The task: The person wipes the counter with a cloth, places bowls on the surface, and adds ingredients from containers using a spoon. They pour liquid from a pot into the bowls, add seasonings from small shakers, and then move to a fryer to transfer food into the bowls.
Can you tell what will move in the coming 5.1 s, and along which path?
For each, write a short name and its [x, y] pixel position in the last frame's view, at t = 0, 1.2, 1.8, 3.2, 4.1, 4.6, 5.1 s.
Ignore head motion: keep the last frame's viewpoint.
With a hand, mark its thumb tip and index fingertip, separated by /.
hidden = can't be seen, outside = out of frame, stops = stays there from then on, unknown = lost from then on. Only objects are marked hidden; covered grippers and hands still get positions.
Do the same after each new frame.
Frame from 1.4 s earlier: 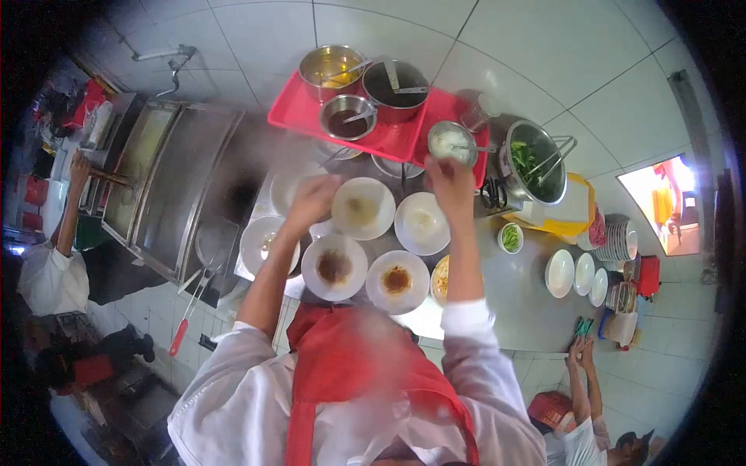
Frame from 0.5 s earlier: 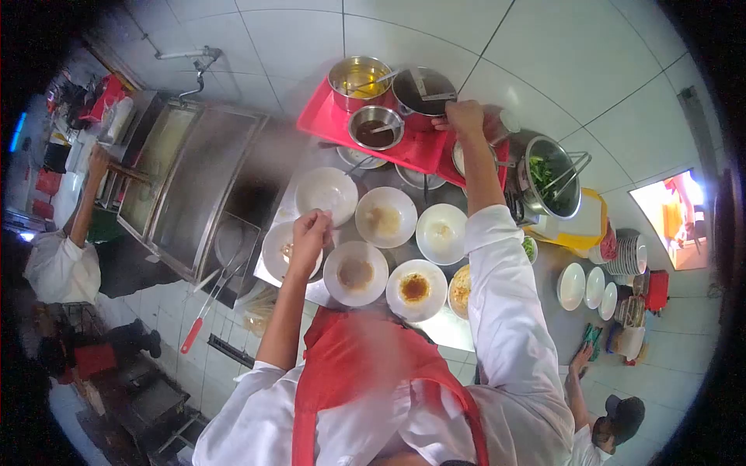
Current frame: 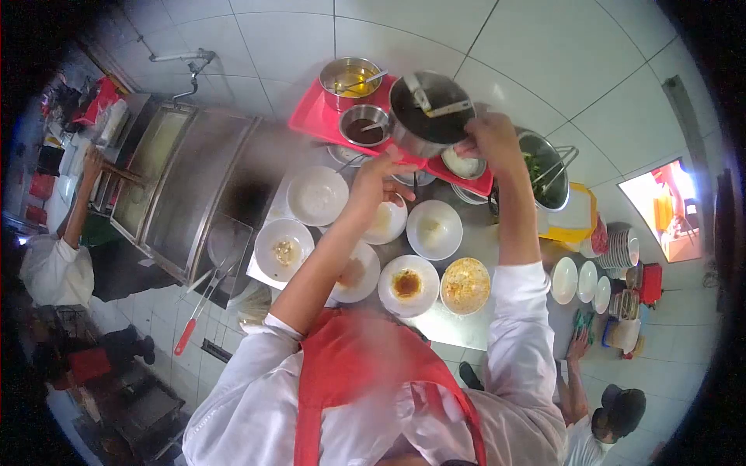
steel pot of dark sauce: [429, 113] [294, 215] [252, 224] [420, 232] [358, 234] [352, 247] [332, 264]
small steel sauce spoon: [446, 110] [310, 219] [326, 195] [442, 256] [449, 256] [361, 259] [280, 265]
small steel spoon with wide handle: [417, 93] [417, 93] [417, 93] [417, 93] [417, 93] [417, 93] [317, 240]
left hand: [397, 150]/[408, 163] [278, 231]/[282, 231] [238, 242]/[244, 246] [398, 235]/[394, 239] [335, 244]/[337, 246] [327, 257]/[333, 252] [315, 271]/[318, 269]
right hand: [468, 118]/[464, 125] [337, 208]/[341, 207] [347, 192]/[349, 192] [464, 254]/[461, 251] [460, 260]/[458, 255] [402, 232]/[404, 230] [319, 249]/[328, 244]

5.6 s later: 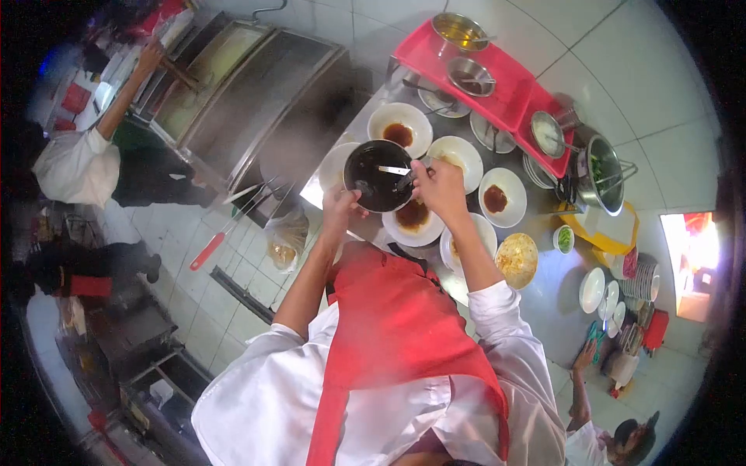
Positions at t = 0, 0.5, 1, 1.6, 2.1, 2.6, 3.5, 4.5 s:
steel pot of dark sauce: [380, 176] [302, 165] [286, 168] [362, 165] [418, 189] [425, 190] [387, 165] [529, 99]
small steel sauce spoon: [393, 170] [393, 170] [393, 170] [393, 170] [393, 170] [441, 185] [465, 166] [522, 71]
small steel spoon with wide handle: [404, 183] [381, 161] [360, 183] [389, 182] [426, 201] [523, 64] stops
left hand: [357, 188]/[359, 185] [283, 186]/[291, 189] [272, 188]/[279, 192] [338, 178]/[341, 183] [393, 195]/[393, 192] [400, 194]/[399, 196] [361, 176]/[362, 183] [510, 99]/[508, 107]
right hand: [412, 163]/[420, 177] [405, 135]/[403, 145] [385, 200]/[373, 192] [396, 180]/[397, 178] [435, 182]/[440, 175] [461, 184]/[465, 186] [480, 182]/[486, 182] [579, 132]/[584, 132]

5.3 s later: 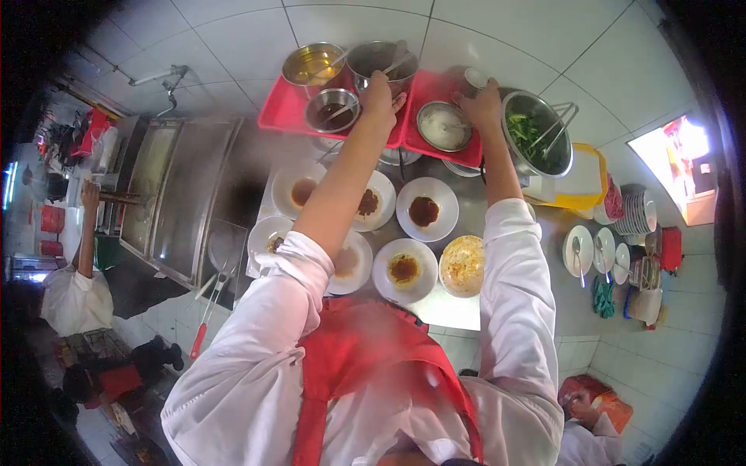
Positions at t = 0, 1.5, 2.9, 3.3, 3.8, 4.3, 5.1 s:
metal seasoning shaker: [470, 84] [445, 205] [286, 153] [286, 164] [384, 135] [464, 73] [466, 93]
left hand: [383, 73]/[390, 74] [434, 226]/[451, 207] [303, 178]/[297, 161] [306, 178]/[292, 169] [323, 202]/[357, 212] [286, 230]/[305, 226] [293, 70]/[293, 84]
right hand: [456, 90]/[491, 76] [444, 212]/[462, 197] [264, 177]/[276, 142] [305, 180]/[311, 150] [376, 152]/[400, 113] [452, 79]/[480, 65] [463, 106]/[491, 85]

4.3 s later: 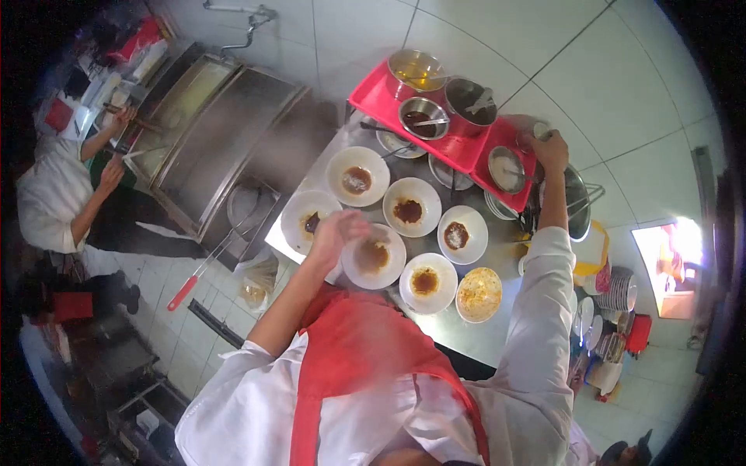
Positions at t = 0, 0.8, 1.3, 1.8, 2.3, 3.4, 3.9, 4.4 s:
metal seasoning shaker: [535, 134] [534, 150] stops
steel pot of yellow oil: [415, 73] [415, 73] [408, 72] [401, 55] [348, 100] [306, 163] [303, 159] [381, 182]
long steel ladle: [435, 78] [435, 78] [435, 78] [435, 78] [435, 78] [378, 149] [380, 172] [408, 192]
left hand: [344, 210]/[360, 212] [398, 67]/[388, 78] [396, 63]/[382, 71] [369, 42]/[363, 53] [314, 92]/[310, 103] [281, 169]/[277, 180] [272, 163]/[269, 175] [351, 174]/[341, 185]
right hand: [526, 135]/[548, 133] [534, 162]/[557, 153] [527, 200]/[539, 194] [515, 171]/[528, 161] [382, 102]/[414, 72] [404, 162]/[408, 160] [403, 189]/[401, 182] [433, 194]/[438, 197]

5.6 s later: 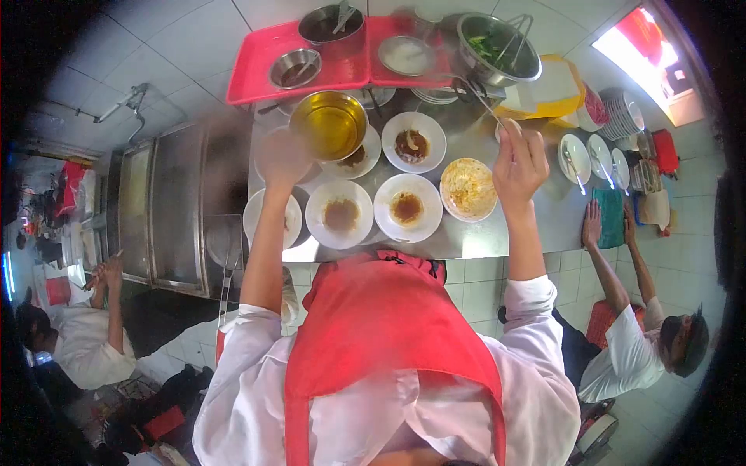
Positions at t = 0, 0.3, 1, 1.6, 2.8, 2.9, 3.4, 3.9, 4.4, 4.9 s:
steel pot of yellow oil: [329, 126] [333, 129] [315, 134] [233, 47] [258, 41] stops
long steel ladle: [472, 91] [446, 128] [338, 144] [338, 144] hidden hidden hidden hidden hidden hidden
left hand: [300, 132]/[292, 147] [296, 133]/[292, 150] [272, 146]/[268, 161] [204, 63]/[206, 69] [227, 64]/[221, 62] [220, 63]/[218, 61] [281, 77]/[272, 63] [403, 304]/[399, 298] [431, 358]/[425, 349] [422, 384]/[418, 374]
right hand: [504, 128]/[506, 122] [471, 145]/[473, 144] [378, 139]/[383, 116] [486, 201]/[490, 195] [471, 219]/[480, 208] [474, 226]/[483, 213] [470, 278]/[478, 267] [451, 318]/[451, 312] [467, 333]/[463, 328] [461, 350]/[456, 345]

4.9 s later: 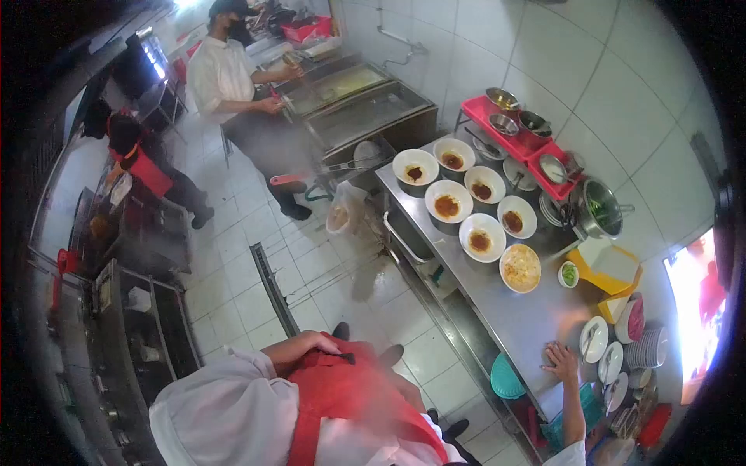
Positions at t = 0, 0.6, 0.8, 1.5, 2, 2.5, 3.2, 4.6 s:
left hand: [343, 352]/[345, 350] [276, 331]/[284, 335] [276, 332]/[285, 334] [275, 319]/[280, 321] [287, 350]/[292, 349] [305, 362]/[309, 359] [278, 361]/[284, 361] [233, 217]/[221, 208]
right hand: [391, 374]/[390, 369] [317, 360]/[319, 355] [304, 368]/[306, 365] [318, 323]/[326, 327] [339, 279]/[344, 280] [349, 300]/[355, 298] [337, 277]/[341, 272] [249, 144]/[254, 149]

